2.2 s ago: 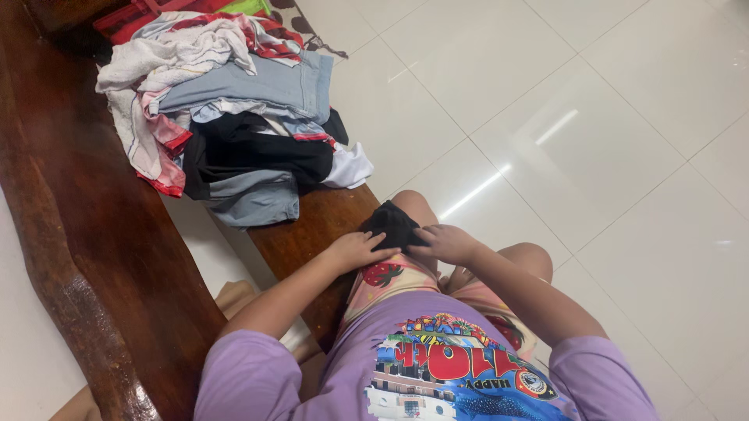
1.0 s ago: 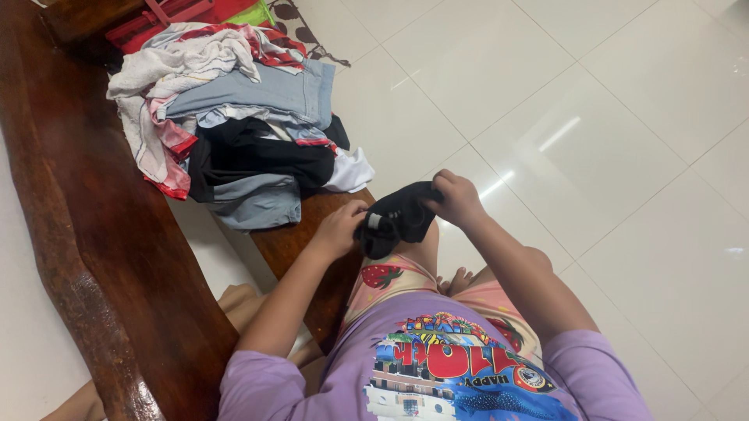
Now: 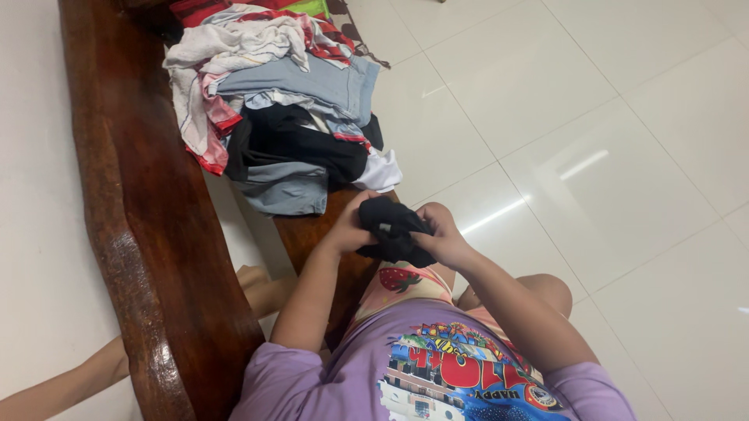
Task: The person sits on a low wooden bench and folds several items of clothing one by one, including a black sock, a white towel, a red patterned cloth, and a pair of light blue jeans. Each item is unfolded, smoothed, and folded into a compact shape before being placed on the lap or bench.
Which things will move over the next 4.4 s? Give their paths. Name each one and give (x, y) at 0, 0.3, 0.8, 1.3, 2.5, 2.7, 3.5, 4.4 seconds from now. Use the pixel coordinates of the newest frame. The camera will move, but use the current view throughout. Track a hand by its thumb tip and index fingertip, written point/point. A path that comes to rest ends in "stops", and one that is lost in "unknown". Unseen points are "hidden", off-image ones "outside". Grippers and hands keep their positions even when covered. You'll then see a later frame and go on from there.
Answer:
black sock with grey stripe: (394, 230) (400, 228) (404, 217) (423, 205) (401, 207) (397, 218) (378, 199) (400, 207)
left hand: (385, 238)/(384, 205) (394, 228)/(384, 196) (396, 205)/(383, 202) (407, 232)/(406, 219) (409, 229)/(381, 187) (420, 242)/(419, 208) (391, 207)/(371, 182) (404, 214)/(386, 191)
right hand: (413, 236)/(415, 225) (421, 233)/(429, 221) (412, 243)/(421, 223) (435, 212)/(450, 202) (406, 226)/(407, 197) (405, 216)/(393, 212) (394, 215)/(390, 186) (416, 188)/(412, 165)

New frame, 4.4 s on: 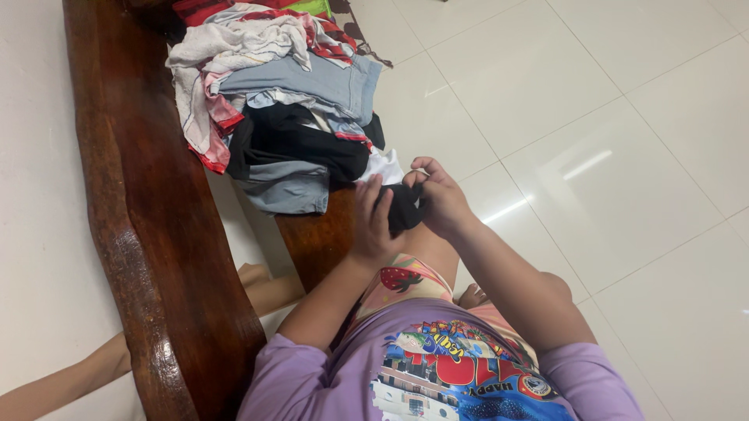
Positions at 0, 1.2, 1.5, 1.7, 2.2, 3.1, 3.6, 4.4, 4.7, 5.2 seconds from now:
black sock with grey stripe: (403, 207) (379, 185) (381, 186) (375, 181) (381, 191) (385, 207) (388, 195) (349, 194) (359, 201) (371, 179)
left hand: (406, 214)/(388, 191) (376, 199)/(365, 176) (355, 178)/(362, 165) (359, 175)/(347, 163) (340, 185)/(357, 163) (389, 217)/(379, 187) (397, 221)/(374, 171) (325, 187)/(340, 174) (320, 178)/(349, 174) (360, 188)/(357, 164)
right hand: (418, 188)/(415, 164) (422, 183)/(421, 173) (415, 184)/(404, 184) (396, 204)/(408, 181) (419, 175)/(405, 182) (403, 180)/(401, 175) (400, 179)/(393, 183) (387, 202)/(379, 196) (400, 199)/(379, 200) (382, 207)/(398, 169)

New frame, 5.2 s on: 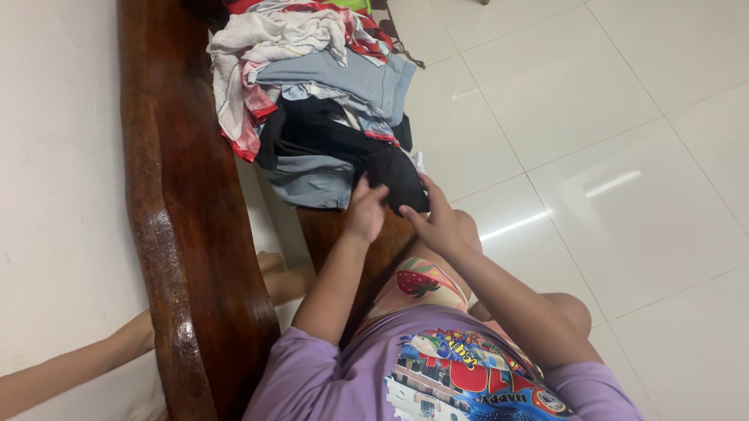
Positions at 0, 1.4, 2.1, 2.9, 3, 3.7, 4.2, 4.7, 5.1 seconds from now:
black sock with grey stripe: (396, 180) (371, 219) stops
white towel with dark edge stripe: (232, 66) (232, 66) (232, 66) (227, 58) (217, 48) (268, 106) (491, 209) (514, 263) (523, 237)
left hand: (383, 188)/(381, 163) (254, 127)/(248, 135) (241, 109)/(242, 110) (232, 106)/(223, 97) (204, 84)/(172, 51) (152, 4)/outside (500, 151)/(526, 135) (446, 164)/(441, 174) (420, 236)/(464, 215)
right hand: (404, 209)/(423, 172) (412, 242)/(406, 226) (405, 242)/(400, 229) (405, 236)/(399, 223) (404, 236)/(399, 223) (412, 231)/(410, 206) (424, 217)/(430, 202) (547, 211)/(518, 196) (523, 238)/(509, 195)

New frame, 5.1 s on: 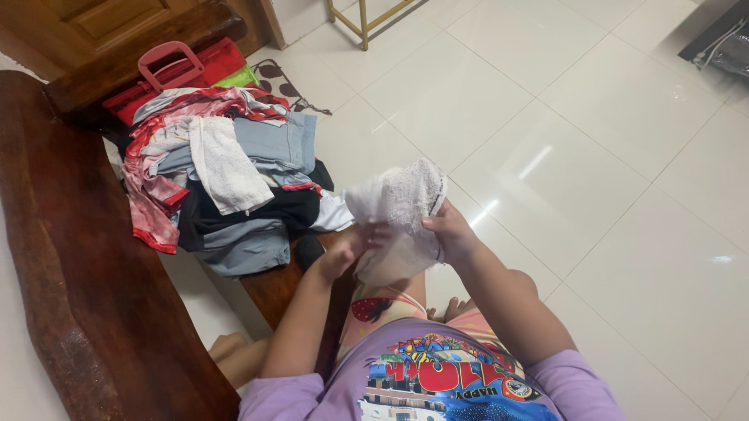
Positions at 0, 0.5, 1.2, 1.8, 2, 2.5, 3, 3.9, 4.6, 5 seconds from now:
white towel with dark edge stripe: (398, 220) (399, 223) (375, 237) (338, 178) (341, 194) (341, 190) (347, 193) (390, 260) (390, 236) (373, 240)
left hand: (346, 253)/(382, 221) (362, 220)/(371, 209) (318, 250)/(318, 211) (271, 193)/(253, 155) (272, 192)/(260, 162) (267, 188)/(255, 164) (269, 187)/(261, 186) (326, 327)/(337, 312) (402, 277)/(385, 235) (391, 261)/(377, 235)
right hand: (426, 222)/(407, 191) (429, 226)/(412, 188) (425, 187)/(419, 189) (438, 149)/(440, 130) (446, 148)/(443, 132) (446, 165)/(442, 153) (455, 155)/(453, 150) (495, 271)/(482, 267) (396, 263)/(401, 235) (401, 247)/(398, 235)

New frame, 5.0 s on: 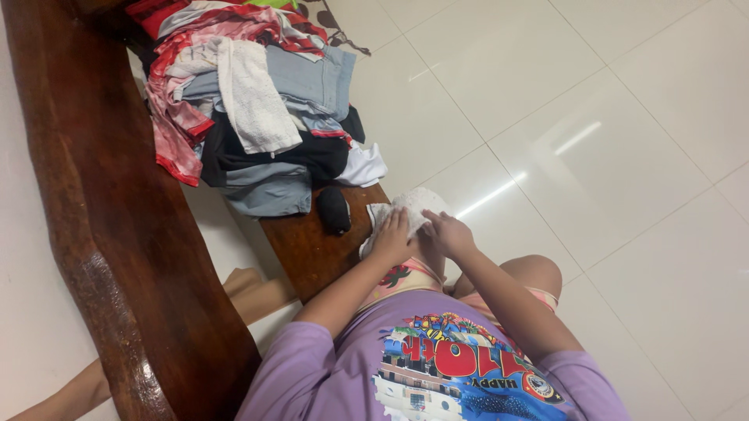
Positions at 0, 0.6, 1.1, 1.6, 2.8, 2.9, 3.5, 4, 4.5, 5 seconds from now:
white towel with dark edge stripe: (405, 218) (369, 234) (319, 246) (308, 246) stops
white towel with thin tan stripes: (256, 97) (256, 97) (256, 97) (256, 97) (253, 87) (254, 90) (366, 205) (387, 211) (451, 171) (431, 252)
left hand: (412, 237)/(403, 207) (331, 191)/(363, 185) (313, 233)/(324, 225) (307, 234)/(321, 229) (270, 131)/(259, 127) (275, 134)/(271, 133) (366, 201)/(367, 181) (332, 170)/(336, 170) (337, 151)/(344, 155) (363, 265)/(363, 268)
right hand: (426, 226)/(425, 212) (392, 207)/(406, 166) (393, 229)/(392, 204) (392, 240)/(384, 226) (389, 229)/(382, 213) (386, 224)/(381, 199) (403, 214)/(397, 199) (450, 202)/(452, 187) (527, 189)/(529, 185) (519, 308)/(502, 296)

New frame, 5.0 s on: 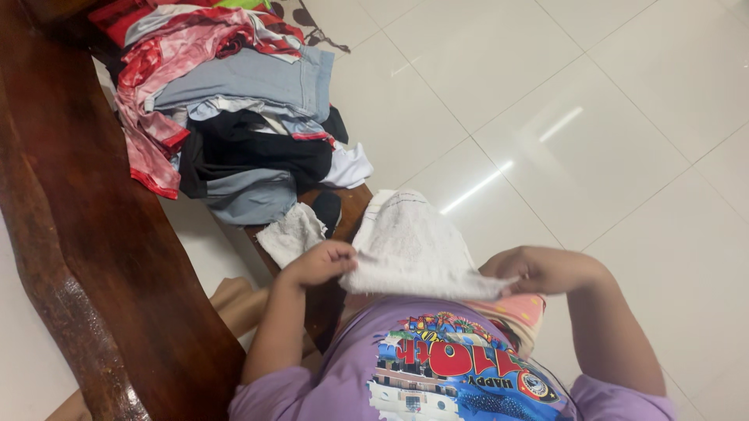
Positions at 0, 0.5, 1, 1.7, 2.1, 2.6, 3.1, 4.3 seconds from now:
white towel with thin tan stripes: (412, 248) (398, 221) (400, 207) (387, 201) (384, 175) (404, 244) (402, 218) (300, 236)
left hand: (353, 264)/(354, 267) (375, 219)/(351, 210) (348, 218)/(348, 209) (322, 220)/(303, 180) (314, 172)/(315, 156) (350, 278)/(353, 265) (383, 221)/(370, 226) (301, 247)/(294, 246)
right hand: (506, 295)/(490, 285) (428, 226)/(444, 214) (453, 206)/(455, 206) (460, 181)/(458, 170) (466, 151)/(466, 137) (473, 248)/(462, 240) (424, 226)/(446, 214) (393, 239)/(385, 230)

